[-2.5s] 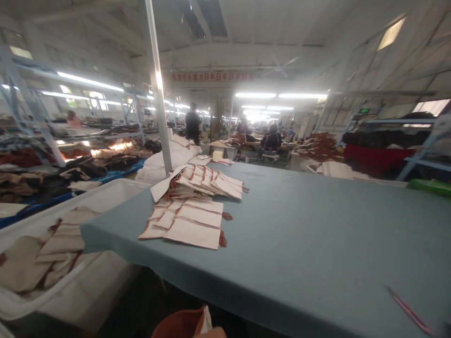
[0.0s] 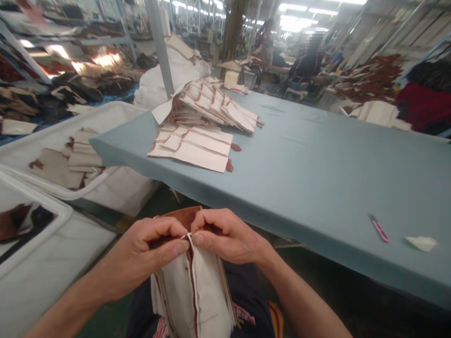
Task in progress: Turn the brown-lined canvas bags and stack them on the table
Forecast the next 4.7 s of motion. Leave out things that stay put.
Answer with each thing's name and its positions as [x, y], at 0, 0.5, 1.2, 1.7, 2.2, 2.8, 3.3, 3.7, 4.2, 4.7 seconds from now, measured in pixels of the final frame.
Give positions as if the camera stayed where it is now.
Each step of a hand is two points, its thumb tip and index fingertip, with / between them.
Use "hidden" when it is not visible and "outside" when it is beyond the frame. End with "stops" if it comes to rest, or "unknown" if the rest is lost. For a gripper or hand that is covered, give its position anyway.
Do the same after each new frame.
brown-lined canvas bag: [192, 282] [195, 289] [185, 296] [198, 283] [200, 283] [183, 298] [189, 286] [173, 282] [203, 283] [197, 273]
left hand: [187, 240]/[179, 256] [180, 241]/[172, 260] [166, 249]/[168, 262] [166, 253]/[183, 253] [171, 284]/[191, 253] [180, 263]/[165, 286] [173, 269]/[151, 303] [139, 243]/[124, 272] [180, 244]/[184, 253] [186, 243]/[181, 265]
right hand: [180, 246]/[200, 244] [186, 236]/[197, 249] [185, 255]/[197, 256] [180, 265]/[196, 255] [181, 253]/[201, 256] [179, 271]/[185, 282] [194, 260]/[203, 249] [193, 254]/[205, 257] [185, 254]/[205, 252] [177, 277]/[205, 244]

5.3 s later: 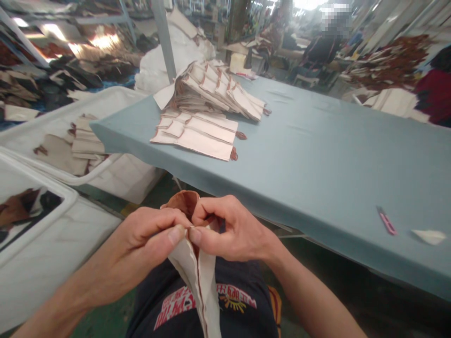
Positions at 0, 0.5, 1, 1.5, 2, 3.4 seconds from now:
brown-lined canvas bag: [195, 263] [190, 271] [193, 262] [198, 260] [188, 272] [195, 255]
left hand: [188, 228]/[185, 254] [177, 232]/[176, 247] [180, 228]/[188, 235] [172, 245]/[196, 233] [181, 238]/[177, 258] [195, 221]/[196, 244]
right hand: [179, 243]/[206, 236] [182, 243]/[198, 242] [197, 229]/[199, 236] [190, 225]/[203, 237] [186, 248]/[196, 262] [183, 232]/[200, 231]

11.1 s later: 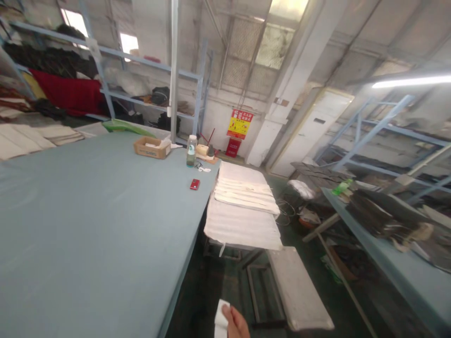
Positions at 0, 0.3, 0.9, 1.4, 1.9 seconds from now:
small white fabric scrap: hidden [229, 262] [222, 165] [207, 171] [207, 171]

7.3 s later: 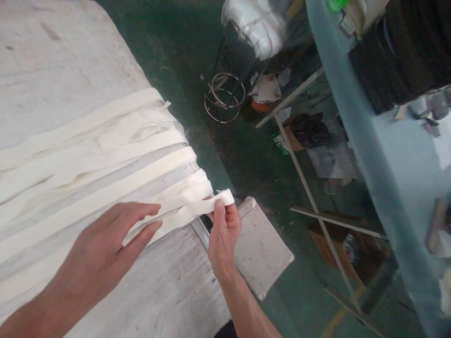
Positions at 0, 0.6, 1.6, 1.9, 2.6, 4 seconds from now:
curled white fabric strip: [214, 202] [218, 198] [220, 199] [221, 202] [219, 218] [219, 229]
left hand: [156, 222]/[158, 213] [199, 183]/[190, 186] [209, 183]/[205, 162] [215, 182]/[206, 159] [209, 186]/[205, 149] [182, 250]/[185, 259]
right hand: [219, 198]/[211, 198] [221, 194]/[214, 189] [221, 198]/[211, 196] [222, 200]/[215, 198] [219, 215]/[209, 219] [217, 230]/[210, 231]

